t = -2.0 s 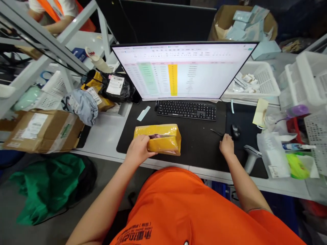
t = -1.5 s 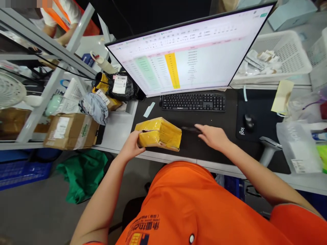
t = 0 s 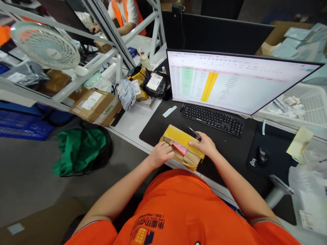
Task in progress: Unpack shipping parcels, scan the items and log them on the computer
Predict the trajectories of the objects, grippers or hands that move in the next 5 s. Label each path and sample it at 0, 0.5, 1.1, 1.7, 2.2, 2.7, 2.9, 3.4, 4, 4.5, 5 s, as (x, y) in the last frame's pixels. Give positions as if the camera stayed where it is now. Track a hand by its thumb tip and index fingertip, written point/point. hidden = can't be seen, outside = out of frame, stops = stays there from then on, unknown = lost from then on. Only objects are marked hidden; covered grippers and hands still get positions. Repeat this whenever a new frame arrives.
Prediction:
yellow-taped cardboard box: (182, 148) (175, 155) (158, 156) (160, 156) (166, 155) (164, 154) (168, 151) (172, 154) (173, 154) (164, 149) (150, 137)
thin black cutter: (194, 133) (189, 141) (190, 150) (187, 156) (199, 142) hidden hidden hidden hidden hidden hidden
red plastic bag: (179, 148) (172, 164) hidden hidden hidden (167, 148) (169, 147) (172, 152) (172, 147) (195, 107) (182, 150)
left hand: (172, 154)/(171, 159) (172, 155)/(166, 155) (163, 169)/(161, 155) (161, 170)/(165, 159) (166, 163)/(168, 156) (163, 165)/(163, 169) (166, 178)/(166, 170) (158, 152)/(157, 144) (152, 145)/(149, 140) (138, 144)/(134, 145) (173, 155)/(172, 146)
right hand: (189, 144)/(191, 135) (183, 150)/(186, 145) (197, 154)/(191, 151) (193, 152)/(190, 145) (198, 144)/(195, 138) (183, 145)/(180, 142) (189, 136)/(185, 133) (196, 152)/(195, 159) (179, 155)/(174, 143) (201, 119)/(200, 107) (191, 149)/(190, 146)

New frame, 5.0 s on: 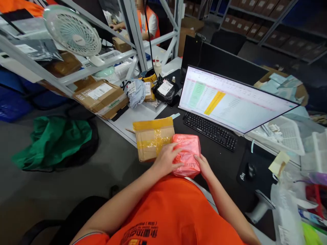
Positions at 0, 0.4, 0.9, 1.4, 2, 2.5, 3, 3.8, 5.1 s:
red plastic bag: (186, 154) (182, 153) (180, 158) (189, 158) (182, 155) (187, 159) (185, 165) (187, 171) (198, 174)
stack of pale flat packets: hidden hidden hidden (187, 162) (181, 160) (186, 162) (188, 169) (181, 147) (207, 167)
left hand: (177, 158)/(178, 148) (182, 159)/(183, 161) (176, 176)/(171, 176) (176, 179)/(170, 172) (174, 162)/(173, 164) (175, 158)/(186, 143) (181, 158)/(184, 159) (171, 149)/(172, 146) (196, 158)/(193, 160)
right hand: (194, 154)/(191, 152) (188, 164)/(188, 155) (187, 177)/(188, 176) (207, 154)/(208, 159) (193, 149)/(189, 138) (195, 153)/(192, 154) (194, 157)/(189, 157) (194, 166)/(194, 162) (219, 173)/(216, 175)

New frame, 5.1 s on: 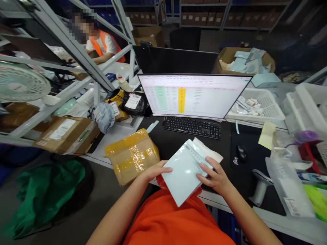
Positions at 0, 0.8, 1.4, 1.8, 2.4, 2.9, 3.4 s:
stack of pale flat packets: (186, 170) (161, 147) (162, 147) (163, 145) (174, 151) (174, 155) (176, 155)
gray barcode scanner: (261, 186) (261, 186) (261, 186) (260, 179) (195, 161) (251, 174) (265, 183)
left hand: (171, 167)/(175, 167) (158, 161)/(157, 159) (158, 161)/(157, 159) (161, 159)/(158, 156) (170, 167)/(163, 160) (167, 169)/(162, 163) (170, 167)/(164, 162)
right hand: (201, 172)/(196, 177) (236, 153)/(239, 148) (235, 152)/(241, 147) (249, 180)/(260, 182) (189, 172)/(186, 168) (243, 173)/(243, 173) unknown

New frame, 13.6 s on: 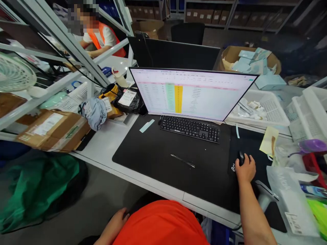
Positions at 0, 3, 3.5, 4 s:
brown cardboard box with white label: (54, 131) (55, 133) (84, 144) (122, 160)
left hand: (127, 213)/(129, 214) (33, 146)/(52, 144) unknown

